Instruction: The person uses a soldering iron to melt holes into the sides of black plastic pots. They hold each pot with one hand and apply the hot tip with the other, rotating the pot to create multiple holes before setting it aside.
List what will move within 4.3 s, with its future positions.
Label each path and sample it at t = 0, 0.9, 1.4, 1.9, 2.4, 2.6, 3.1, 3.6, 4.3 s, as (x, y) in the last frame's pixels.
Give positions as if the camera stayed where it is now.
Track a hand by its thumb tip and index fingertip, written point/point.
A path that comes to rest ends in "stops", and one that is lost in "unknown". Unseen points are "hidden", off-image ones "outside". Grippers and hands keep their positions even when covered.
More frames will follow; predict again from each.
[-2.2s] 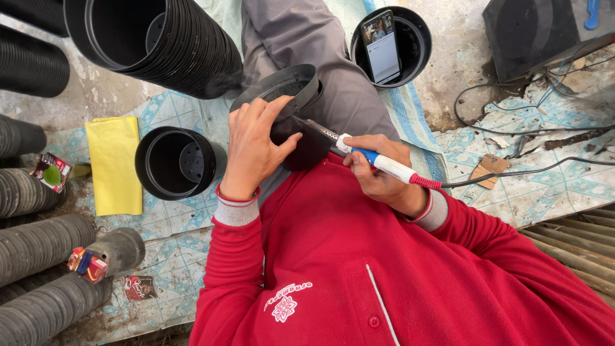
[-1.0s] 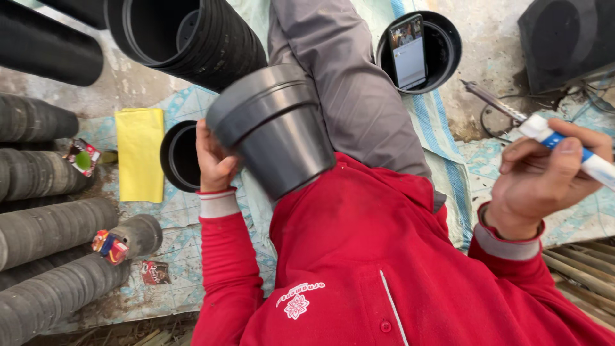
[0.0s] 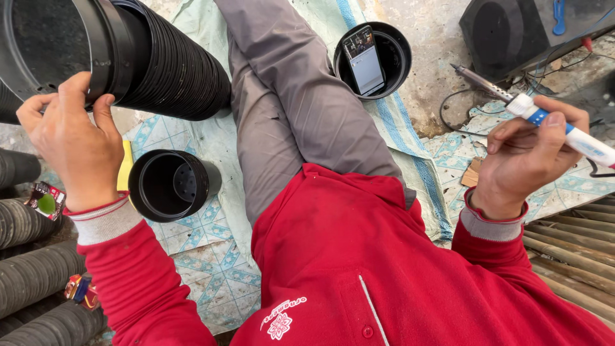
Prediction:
white and blue soldering iron: (536, 116) (529, 117) (524, 114) (521, 114) (518, 112) (520, 112) (517, 113) stops
dusty dark gray perforated pot: (46, 43) (30, 169) (137, 191) (141, 188) (155, 184) stops
black plastic pot: (117, 50) (98, 43) stops
left hand: (101, 112)/(93, 98) (89, 199)/(81, 204) (178, 210)/(166, 211) (179, 206)/(167, 204) (172, 209)/(179, 209) (175, 209)/(183, 207) (182, 211)/(184, 200) (181, 212)/(177, 203) (189, 208)/(175, 204)
right hand: (560, 119)/(537, 113) (553, 119)/(531, 114) (547, 116)/(524, 113) (543, 115)/(520, 112) (543, 112)/(520, 111) (544, 111)/(521, 110) (542, 111)/(519, 110) stops

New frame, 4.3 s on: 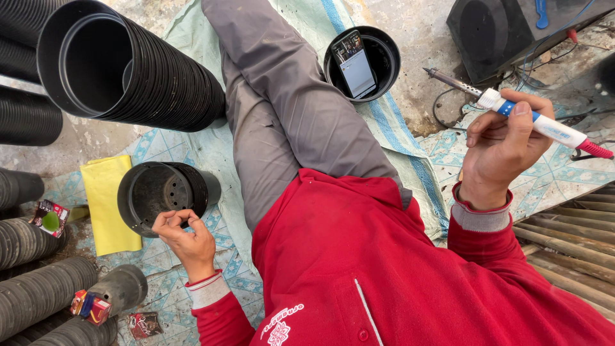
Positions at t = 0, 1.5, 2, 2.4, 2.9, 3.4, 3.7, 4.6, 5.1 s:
white and blue soldering iron: (505, 108) (504, 106) (507, 105) (508, 102) (502, 103) (501, 103) (503, 104) (353, 136) (394, 159)
dusty dark gray perforated pot: (156, 197) (155, 197) (151, 194) (154, 192) (149, 188) (146, 188) (142, 189) (246, 158) (262, 129)
black plastic pot: (197, 190) (197, 190) (197, 190) (197, 190) (197, 190) (172, 185) (166, 186) (283, 176) (279, 169)
left hand: (190, 219)/(175, 215) (193, 197)/(184, 201) (191, 199)/(183, 205) (193, 198)/(186, 203) (191, 196)/(179, 194) (184, 188)/(172, 192) (182, 189)/(173, 196) (277, 199)/(239, 179) (277, 161)/(253, 136)
right hand: (528, 105)/(507, 104) (525, 105)/(504, 106) (527, 107)/(506, 106) (527, 104)/(506, 105) (526, 98)/(503, 99) (523, 100)/(501, 100) (524, 100)/(502, 100) (356, 150)/(350, 124) (397, 158)/(386, 147)

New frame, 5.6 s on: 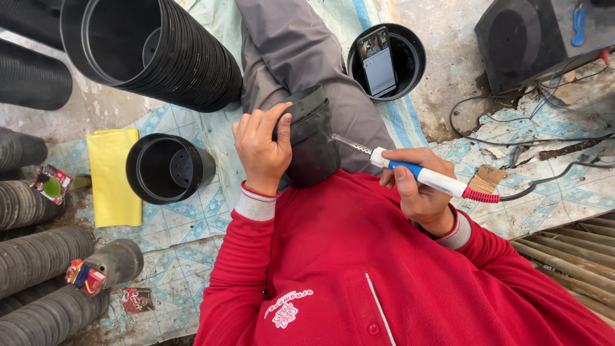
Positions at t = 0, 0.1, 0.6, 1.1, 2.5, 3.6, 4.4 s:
white and blue soldering iron: (398, 165) (397, 166) (394, 171) (381, 161) (372, 163) (416, 92) (363, 94)
dusty dark gray perforated pot: (296, 104) (300, 105) (295, 107) (295, 107) (296, 111) (292, 121) (299, 124)
black plastic pot: (309, 146) (311, 148) (309, 150) (312, 150) (312, 152) (308, 166) (315, 170)
left hand: (290, 114)/(288, 105) (291, 117)/(289, 108) (278, 120)/(277, 124) (280, 112)/(278, 131) (287, 118)/(282, 136) (237, 130)/(250, 145) (293, 134)/(283, 149)
right hand: (399, 164)/(390, 154) (398, 164)/(389, 154) (395, 168)/(387, 160) (383, 157)/(374, 149) (363, 155)/(358, 150) (422, 94)/(411, 77) (377, 96)/(362, 85)

